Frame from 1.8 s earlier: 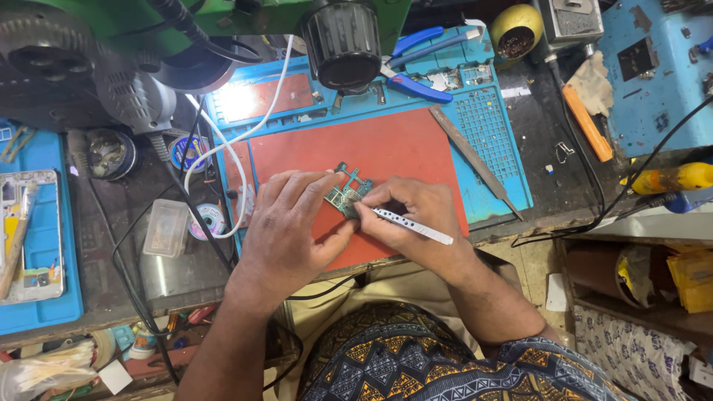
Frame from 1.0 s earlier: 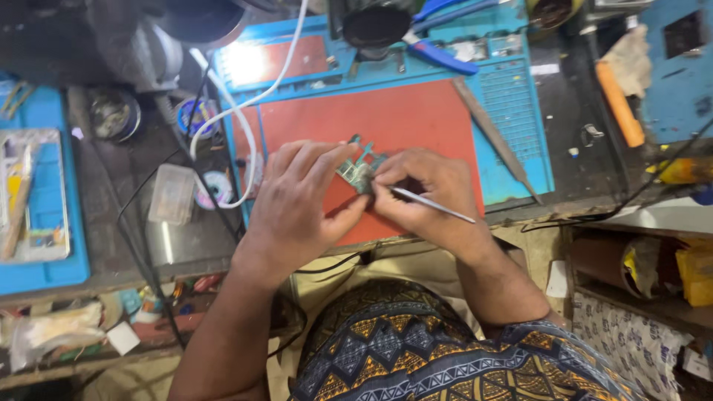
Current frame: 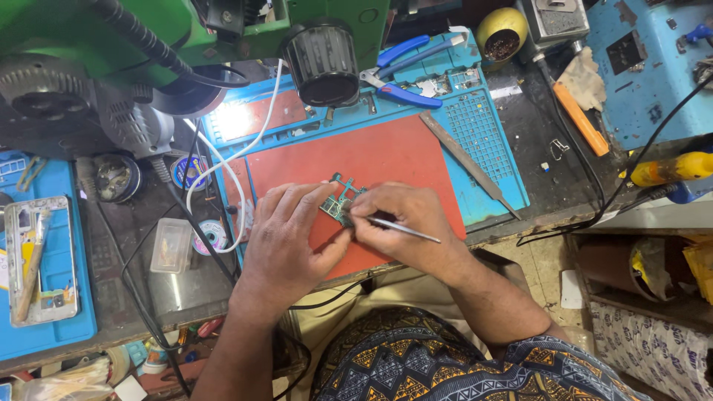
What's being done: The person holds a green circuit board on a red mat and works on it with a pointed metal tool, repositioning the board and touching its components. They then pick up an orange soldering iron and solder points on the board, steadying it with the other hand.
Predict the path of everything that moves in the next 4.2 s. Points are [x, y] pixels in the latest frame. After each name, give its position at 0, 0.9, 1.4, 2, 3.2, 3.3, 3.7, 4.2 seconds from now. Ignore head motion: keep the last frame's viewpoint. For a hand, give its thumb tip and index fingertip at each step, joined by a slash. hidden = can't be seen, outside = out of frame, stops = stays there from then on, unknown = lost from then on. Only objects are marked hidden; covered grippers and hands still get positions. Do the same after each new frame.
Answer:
metal tweezers: [400, 228] [401, 229] [404, 230] [409, 229] [408, 222] [410, 226] stops

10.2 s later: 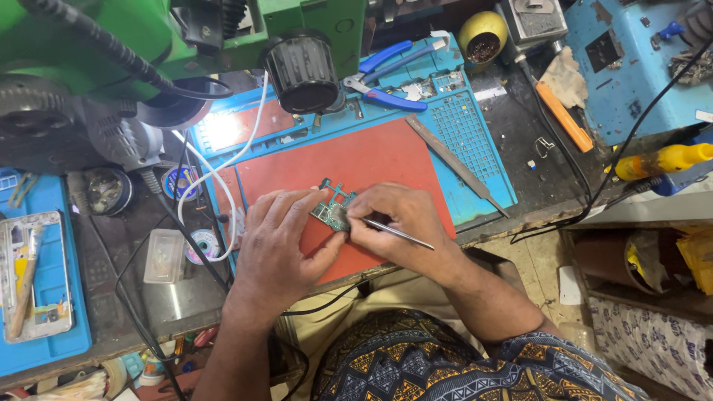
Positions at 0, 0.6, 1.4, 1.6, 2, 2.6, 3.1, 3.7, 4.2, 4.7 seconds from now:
metal tweezers: [394, 232] [397, 236] [396, 232] [395, 231] [392, 234] [393, 231] [391, 231] [396, 230] [404, 226] [403, 210]
left hand: [338, 240]/[323, 191] [338, 239]/[323, 190] [338, 238]/[323, 191] [339, 238]/[324, 191] [337, 238]/[322, 191] [339, 238]/[324, 191] [340, 239]/[325, 193] [342, 239]/[325, 192] [342, 237]/[323, 190] [336, 238]/[321, 173]
right hand: [350, 226]/[354, 214] [351, 227]/[354, 215] [351, 226]/[353, 212] [351, 224]/[354, 211] [350, 230]/[351, 216] [352, 225]/[354, 211] [352, 226]/[353, 212] [355, 223]/[357, 211] [358, 221]/[362, 211] [358, 213]/[359, 192]

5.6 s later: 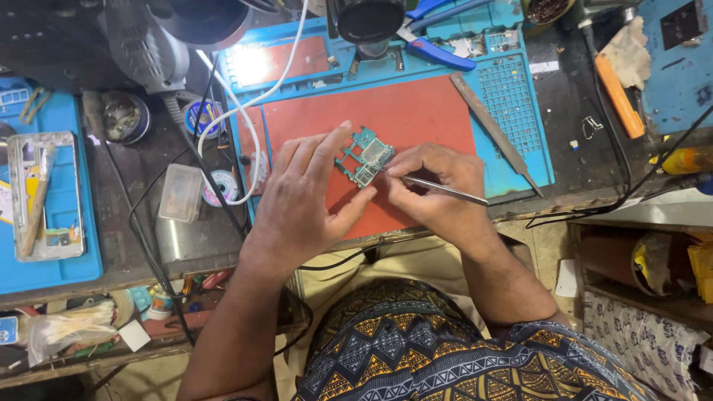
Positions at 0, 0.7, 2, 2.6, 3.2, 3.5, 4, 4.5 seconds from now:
metal tweezers: [438, 188] [434, 178] [433, 184] [427, 185] [425, 185] [427, 179] [427, 182] [424, 176]
left hand: [367, 194]/[342, 123] [364, 195]/[350, 126] [364, 196]/[351, 133] [363, 196]/[352, 132] [362, 197]/[351, 133] [365, 196]/[353, 134] [364, 194]/[346, 172] [364, 195]/[348, 172]
right hand: [390, 178]/[396, 172] [387, 169]/[390, 162] [388, 167]/[392, 160] [386, 170]/[387, 161] [384, 169]/[385, 160] [383, 172]/[382, 159] [384, 166]/[384, 154] [381, 165]/[382, 154]

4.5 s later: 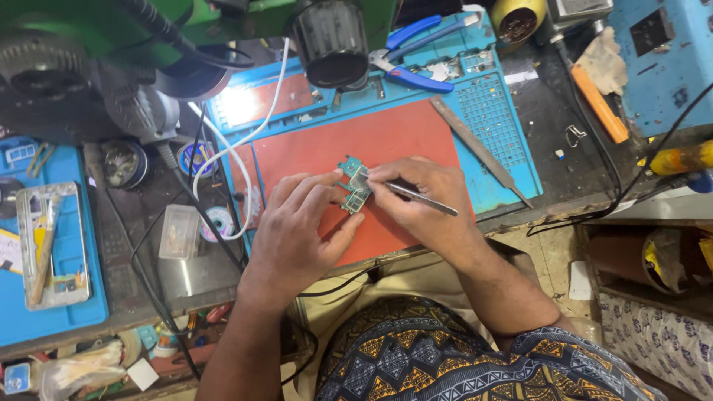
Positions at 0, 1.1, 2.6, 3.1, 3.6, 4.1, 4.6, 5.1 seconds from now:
metal tweezers: [414, 196] [414, 197] [432, 176] [438, 196] [437, 195] [430, 192] [425, 199] [423, 193]
left hand: [357, 220]/[339, 199] [356, 221]/[340, 200] [342, 222]/[342, 195] [349, 219]/[337, 162] stops
right hand: [371, 189]/[372, 178] [373, 190]/[371, 175] [387, 183]/[386, 166] [387, 203]/[389, 195] [386, 203]/[385, 194] [384, 203]/[382, 193] stops

